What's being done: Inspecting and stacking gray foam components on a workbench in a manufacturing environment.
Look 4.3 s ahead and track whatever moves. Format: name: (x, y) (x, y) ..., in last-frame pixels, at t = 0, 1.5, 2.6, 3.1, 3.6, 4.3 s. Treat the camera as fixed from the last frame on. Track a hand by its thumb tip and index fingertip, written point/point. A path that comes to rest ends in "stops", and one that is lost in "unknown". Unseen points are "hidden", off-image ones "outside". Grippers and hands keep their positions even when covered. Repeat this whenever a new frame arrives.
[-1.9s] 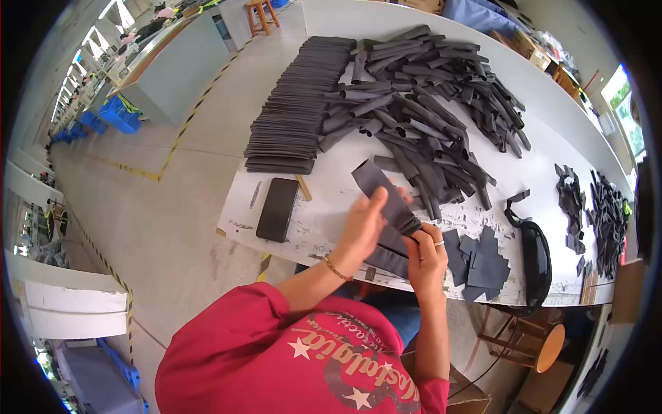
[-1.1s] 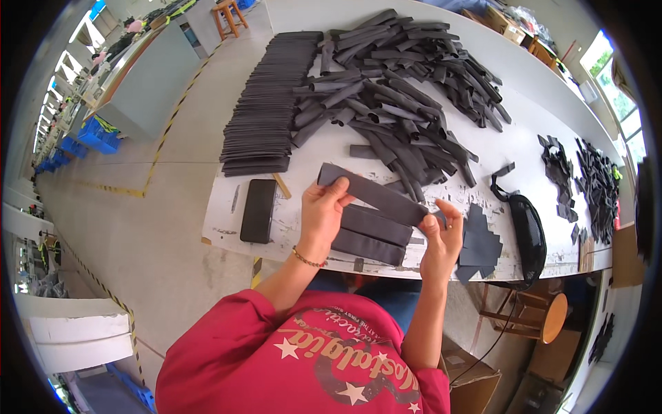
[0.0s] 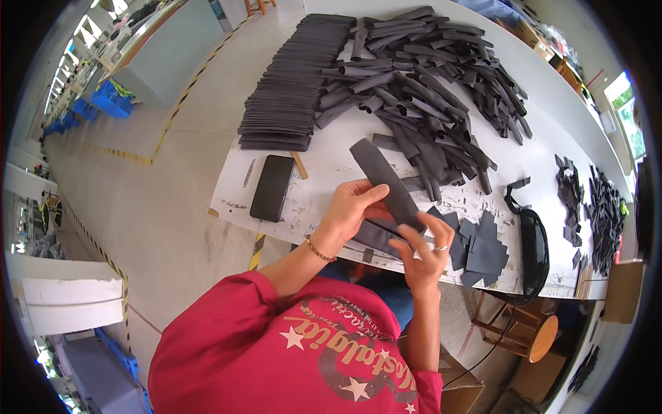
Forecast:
gray fabric sleeve: (387, 186) (376, 235) (382, 240) stops
gray fabric sleeve: (416, 183) (416, 183) (421, 175) (404, 174) (374, 163) (367, 164)
flat dark insert strip: (443, 225) (443, 225) (468, 229) (444, 227) (446, 238) (419, 231)
left hand: (385, 184)/(392, 187) (347, 219)/(341, 216) (420, 166)/(415, 169) (391, 168)/(398, 169) (380, 177)/(392, 164) (380, 163)/(384, 161)
right hand: (398, 240)/(407, 225) (406, 241)/(414, 241) (473, 226)/(477, 213) (427, 233)/(443, 223) (426, 243)/(447, 219) (408, 242)/(420, 219)

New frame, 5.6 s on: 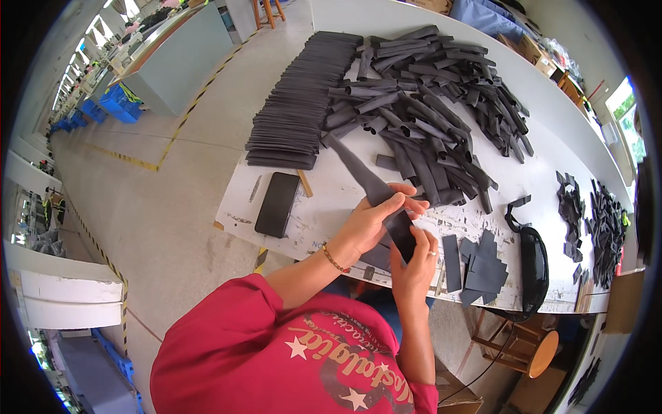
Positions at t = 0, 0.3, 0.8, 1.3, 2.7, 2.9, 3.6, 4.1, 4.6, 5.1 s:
gray fabric sleeve: (367, 180) (368, 187) (368, 189) (368, 195) (380, 200) (387, 207) (390, 210) (387, 230) (378, 227) (380, 229)
left hand: (400, 195)/(412, 190) (402, 205)/(413, 210) (402, 208)/(416, 212) (383, 195)/(403, 196) (372, 181)/(390, 180) (359, 173)/(367, 171) (359, 179)/(364, 175) (363, 212)/(362, 201) (357, 192)/(357, 181) (363, 201)/(355, 182)
right hand: (398, 245)/(416, 226) (391, 237)/(401, 226) (395, 245)/(403, 237) (400, 245)/(407, 245) (415, 229)/(417, 233) (421, 234)/(425, 237) (429, 237)/(428, 236) (425, 244)/(424, 248) (386, 284)/(385, 279) (392, 274)/(405, 264)

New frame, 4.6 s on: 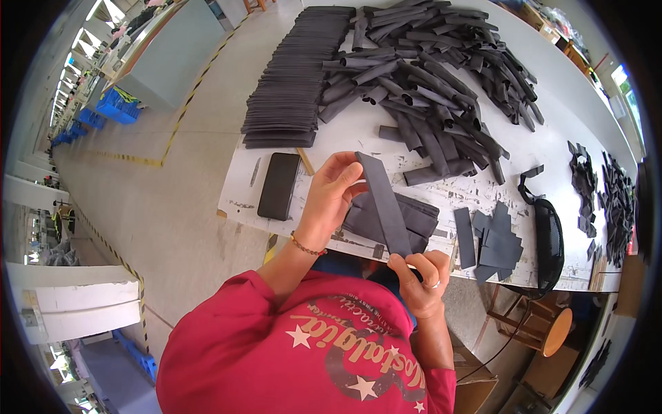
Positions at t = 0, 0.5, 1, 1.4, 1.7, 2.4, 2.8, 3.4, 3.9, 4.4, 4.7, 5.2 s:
gray fabric sleeve: (385, 204) (385, 206) (397, 234) (396, 212) (392, 210) (400, 210) (405, 217) stops
gray fabric sleeve: (433, 150) (433, 150) (433, 150) (433, 150) (433, 150) (433, 150) (431, 149) (408, 151) (391, 155) (393, 158) (397, 160) (389, 156)
flat dark insert strip: (464, 237) (464, 237) (464, 237) (464, 237) (464, 237) (464, 237) (462, 228) (459, 229) (454, 227) (459, 232) (464, 230) (488, 222)
flat dark insert strip: hidden hidden hidden hidden hidden hidden hidden hidden hidden hidden (463, 237) (463, 251)
left hand: (359, 168)/(359, 156) (366, 176)/(357, 157) (390, 188)/(391, 182) (381, 182)/(382, 189) (386, 196)/(386, 206) (376, 197)/(375, 187) (433, 161)/(423, 160) (407, 161)/(411, 155) (393, 147)/(402, 155) (399, 158)/(414, 156) (401, 161)/(415, 159) (397, 156)/(404, 149)
right hand: (395, 264)/(393, 260) (402, 253)/(415, 242) (410, 221)/(404, 216) (414, 233)/(410, 228) (414, 228)/(412, 224) (426, 217)/(433, 214) (456, 228)/(466, 226) (456, 235)/(458, 238) (453, 240)/(455, 240) (460, 235)/(462, 229) (465, 232)/(469, 228) (494, 223)/(501, 215)

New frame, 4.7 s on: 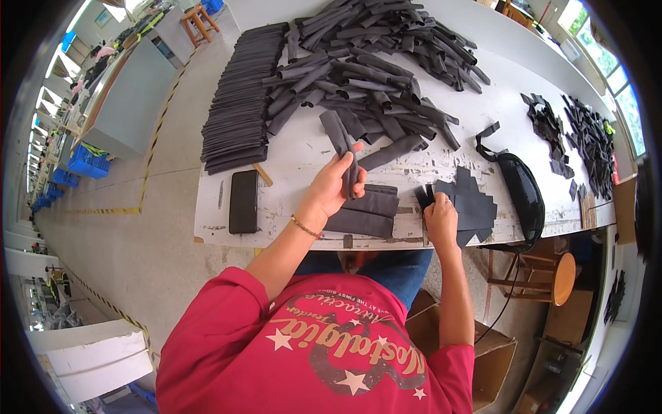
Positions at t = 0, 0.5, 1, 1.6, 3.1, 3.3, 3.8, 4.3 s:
gray fabric sleeve: (342, 151) (335, 149) (326, 152) (334, 151) (334, 152) (328, 149) (319, 153) (327, 161)
flat dark insert strip: (430, 203) (450, 187) (400, 195) (382, 189) (397, 194) (365, 194) (361, 193) (356, 193)
left hand: (347, 151)/(361, 147) (341, 148)/(348, 139) (344, 157)/(343, 143) (344, 148)/(354, 150) (357, 163)/(352, 144) (362, 161)/(370, 153) (349, 158)/(365, 162) (349, 165)/(365, 163)
right hand: (433, 204)/(435, 200) (457, 187)/(462, 178) (398, 209)/(410, 190) (388, 202)/(386, 182) (386, 198)/(388, 173) (366, 200)/(376, 173) (367, 206)/(370, 198) (360, 205)/(358, 198)

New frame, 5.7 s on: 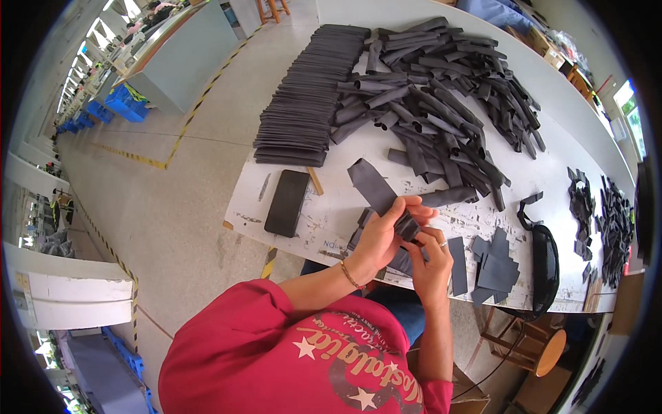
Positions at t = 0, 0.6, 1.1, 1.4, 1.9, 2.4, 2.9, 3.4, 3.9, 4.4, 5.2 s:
gray fabric sleeve: (382, 198) (419, 212) (422, 219) (418, 222) (422, 248) stops
gray fabric sleeve: (416, 156) (416, 156) (416, 156) (416, 156) (412, 153) (403, 158) (429, 162) (424, 181) (413, 179) (417, 192) (414, 186)
flat dark insert strip: (457, 265) (457, 265) (457, 265) (457, 265) (462, 252) (461, 251) (464, 258) (469, 263) (471, 262) (480, 266) (475, 264)
left hand: (398, 198)/(418, 201) (385, 182)/(400, 181) (383, 186)/(390, 184) (383, 190)/(387, 193) (409, 147)/(397, 152) (405, 154)/(402, 159) (411, 167)/(417, 165) (418, 186)/(425, 182) (421, 183)/(427, 184) (422, 190)/(429, 191) (431, 201)/(431, 189)
right hand: (409, 244)/(416, 242) (433, 236)/(434, 238) (454, 236)/(451, 238) (436, 238)/(433, 240) (450, 256)/(463, 252) (456, 264)/(457, 262) (443, 255)/(462, 251) (431, 250)/(450, 233) (438, 248)/(452, 232) (444, 242)/(455, 230) (446, 237)/(458, 220)

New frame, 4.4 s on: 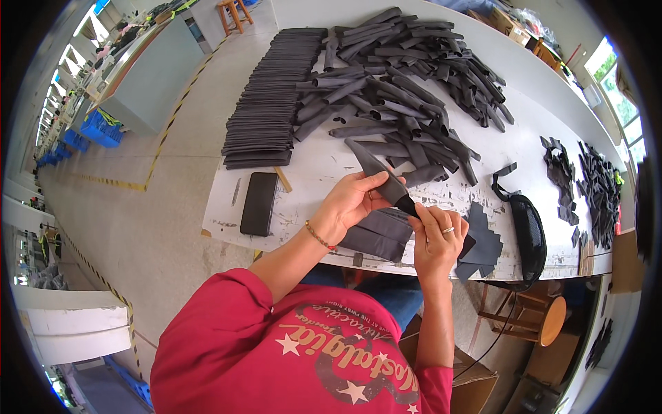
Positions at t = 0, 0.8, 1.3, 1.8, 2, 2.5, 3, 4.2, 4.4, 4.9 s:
gray fabric sleeve: (378, 174) (373, 168) (361, 176) (351, 169) (353, 163) (356, 174) (350, 179) (366, 197) (370, 198) (377, 200)
flat dark insert strip: (430, 223) (428, 221) (382, 213) (370, 211) (370, 212) hidden hidden hidden hidden hidden
left hand: (384, 172)/(392, 172) (393, 180)/(393, 170) (386, 175)/(392, 179) (375, 170)/(390, 184) (376, 169)/(391, 182) (373, 166)/(391, 164) (372, 182)/(392, 182) (342, 172)/(350, 169) (345, 173)/(352, 170) (344, 172)/(351, 175)
right hand: (413, 219)/(421, 205) (414, 214)/(422, 195) (389, 223)/(399, 211) (382, 215)/(387, 209) (384, 212)/(390, 205) (391, 223)/(397, 219) (385, 223)/(390, 222) (408, 218)/(414, 223) (410, 217)/(417, 218) (412, 222)/(414, 228)

